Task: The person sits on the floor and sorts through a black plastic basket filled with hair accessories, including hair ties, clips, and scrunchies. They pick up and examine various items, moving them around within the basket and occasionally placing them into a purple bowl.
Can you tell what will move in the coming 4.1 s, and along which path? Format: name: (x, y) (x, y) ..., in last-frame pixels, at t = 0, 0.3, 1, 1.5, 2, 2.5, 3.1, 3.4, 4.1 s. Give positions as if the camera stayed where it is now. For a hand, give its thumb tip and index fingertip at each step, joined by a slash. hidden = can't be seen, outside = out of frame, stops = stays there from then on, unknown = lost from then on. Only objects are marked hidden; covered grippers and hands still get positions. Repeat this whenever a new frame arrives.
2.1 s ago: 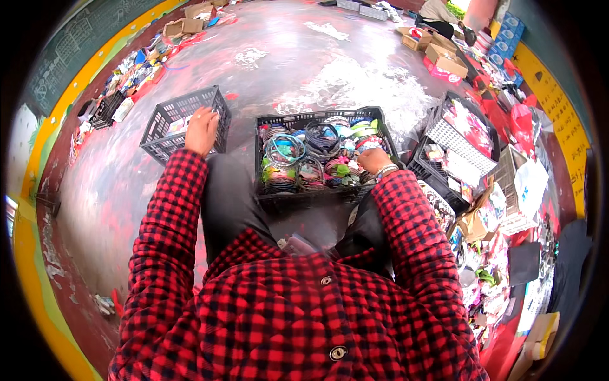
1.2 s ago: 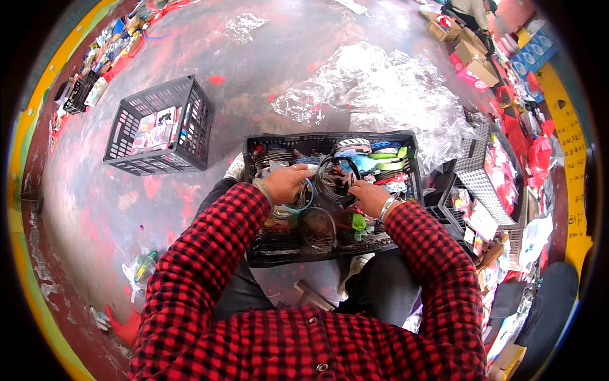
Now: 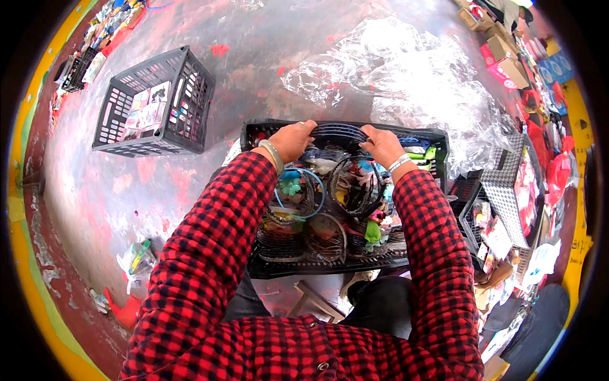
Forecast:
bundle of thin navy headbands: (338, 131) (331, 133) (331, 135) (332, 133) (334, 128) (333, 135) (332, 129) (333, 134) (392, 134)
left hand: (311, 138)/(313, 127) (306, 139)/(306, 131) (305, 141)/(304, 134) (306, 142)/(305, 134) (305, 134)/(306, 124) (306, 142)/(306, 133) (305, 136)/(306, 125) (307, 140)/(307, 131) (368, 140)/(367, 130)
right hand: (363, 144)/(365, 134) (356, 145)/(358, 134) (355, 146)/(357, 137) (357, 142)/(356, 132) (359, 137)/(361, 129) (357, 140)/(358, 135) (354, 141)/(357, 134) (356, 146)/(358, 138) (413, 146)/(415, 138)

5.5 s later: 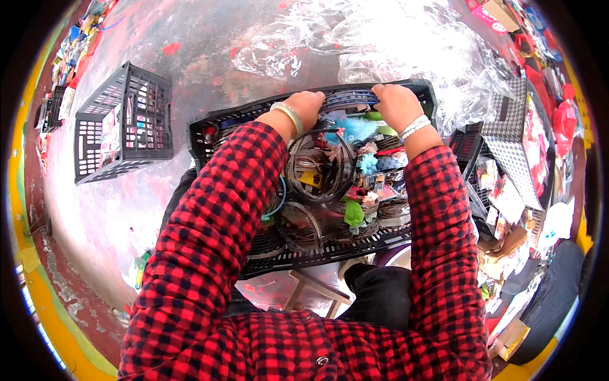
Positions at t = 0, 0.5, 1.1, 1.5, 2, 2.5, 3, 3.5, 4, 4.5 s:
dark headband with gray bow: (322, 167) (322, 167) (322, 167) (322, 167) (322, 167) (322, 167) (322, 167) (325, 174) (375, 195) (429, 158)
left hand: (318, 113)/(317, 102) (321, 116)/(321, 106) (318, 113)/(319, 104) (322, 121)/(320, 113) (318, 122)/(318, 119) (323, 123)/(322, 120) (316, 109)/(315, 105) (298, 180)/(314, 173) (338, 204)/(355, 189) (402, 169)/(403, 159)
right hand: (382, 99)/(381, 97) (380, 101)/(379, 97) (371, 110)/(370, 104) (372, 115)/(376, 107) (372, 114)/(375, 110) (377, 121)/(375, 105) (387, 127)/(377, 110) (345, 213)/(335, 202) (403, 203)/(405, 188) (449, 175)/(454, 157)

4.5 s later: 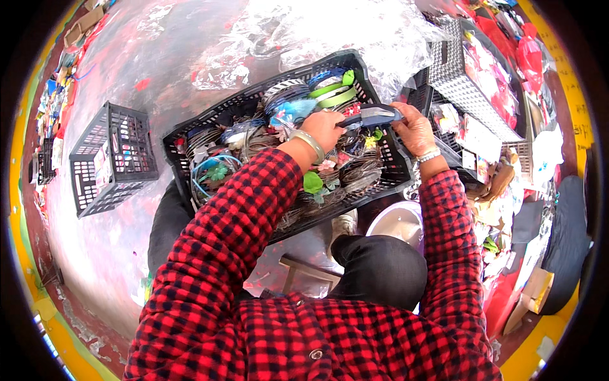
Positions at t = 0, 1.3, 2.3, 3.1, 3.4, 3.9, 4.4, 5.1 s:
dark headband with gray bow: (371, 115) (348, 87) (349, 88) (348, 89) (350, 90) (353, 90) (350, 107) (346, 102)
left hand: (343, 130)/(343, 122) (325, 106)/(319, 101) (317, 118)/(317, 109) (311, 113)/(309, 104) (315, 116)/(313, 105) (320, 120)/(318, 111) (318, 132)/(316, 124) (318, 128)/(324, 120)
right hand: (395, 124)/(392, 105) (366, 93)/(367, 85) (369, 91)/(368, 79) (366, 95)/(369, 87) (370, 93)/(372, 87) (373, 92)/(373, 80) (372, 101)/(370, 99) (368, 95)/(366, 93)

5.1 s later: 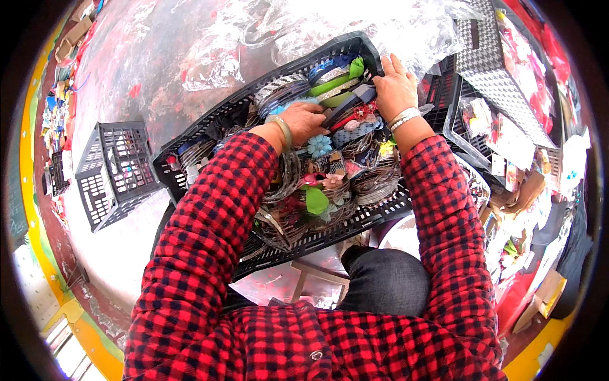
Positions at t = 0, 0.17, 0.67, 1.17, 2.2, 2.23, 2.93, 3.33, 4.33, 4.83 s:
dark headband with gray bow: (354, 99) (357, 98) (358, 98) (353, 103) (356, 105) (356, 105) (345, 109) (354, 104) stops
bundle of wavy silver headbands: (286, 175) (286, 175) (286, 175) (286, 175) (286, 175) (286, 175) (286, 175) (286, 175) (286, 175) (269, 157)
left hand: (322, 130)/(329, 119) (326, 131)/(329, 124) (329, 136)/(325, 132) (329, 137)/(324, 124) (335, 132)/(327, 126) (335, 132)/(327, 126) (333, 129)/(326, 123) (292, 142)/(291, 139) (232, 228)/(230, 224) (243, 221)/(240, 218)
right hand: (382, 88)/(380, 84) (388, 91)/(380, 81) (388, 89)/(380, 78) (378, 93)/(378, 86) (384, 100)/(379, 94) (384, 101)/(379, 92) (362, 115)/(360, 93) (341, 148)/(330, 131) (342, 143)/(332, 129) (298, 183)/(293, 176)

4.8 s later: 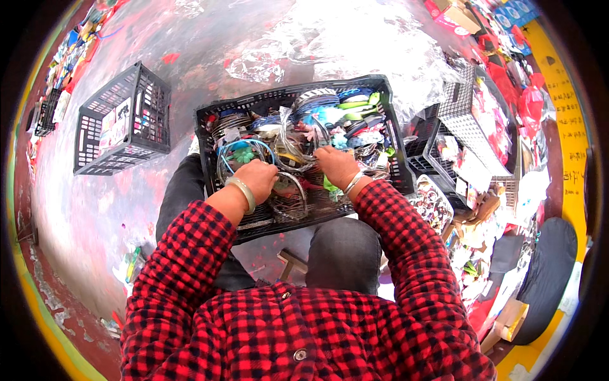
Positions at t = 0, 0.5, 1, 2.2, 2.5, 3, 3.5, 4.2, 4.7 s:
bundle of wavy silver headbands: (304, 138) (355, 158) (357, 163) (375, 169) (372, 169) (372, 174) (365, 171) (363, 178) (363, 178)
left hand: (275, 178)/(271, 177) (317, 167)/(324, 135) (335, 170)/(336, 165) (356, 177)/(354, 171) (354, 181)/(350, 175) (352, 182)/(349, 176) (351, 179)/(352, 177) (332, 176)/(336, 171) (325, 200)/(339, 186)
right hand: (322, 162)/(320, 156) (380, 170)/(374, 151) (384, 179)/(381, 161) (399, 169)/(399, 169) (392, 167)/(392, 169) (391, 175)/(391, 170) (372, 182)/(370, 178) (370, 182)/(366, 177) (357, 180)/(356, 178)

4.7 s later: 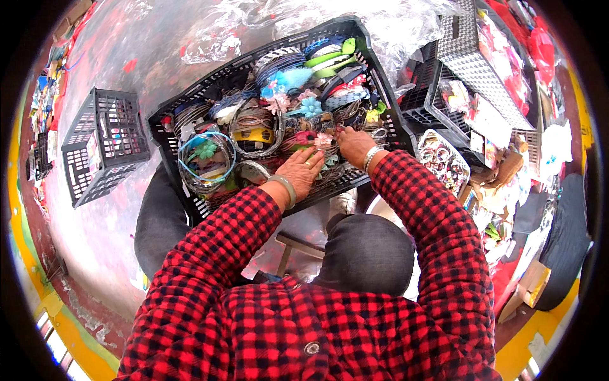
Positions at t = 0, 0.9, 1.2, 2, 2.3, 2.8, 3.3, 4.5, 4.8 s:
plastic-wrapped bundle of gray headbands: (257, 128) (257, 129) (261, 127) (326, 143) (367, 151) (381, 147) (364, 148) (370, 149) (365, 153)
left hand: (309, 178)/(322, 160) (254, 163)/(254, 148) (248, 159)/(254, 151) (289, 165)/(300, 149) (329, 173)/(337, 148) (353, 168)/(353, 155) (338, 163)/(335, 153) (349, 156)/(345, 150) (343, 163)/(339, 158)
right hand: (345, 148)/(346, 144) (369, 148)/(363, 138) (356, 144)/(348, 134) (364, 140)/(356, 122) (396, 146)/(392, 131) (409, 143)/(407, 130) (394, 142)/(394, 144) (386, 151)/(394, 145) (385, 157)/(389, 151)

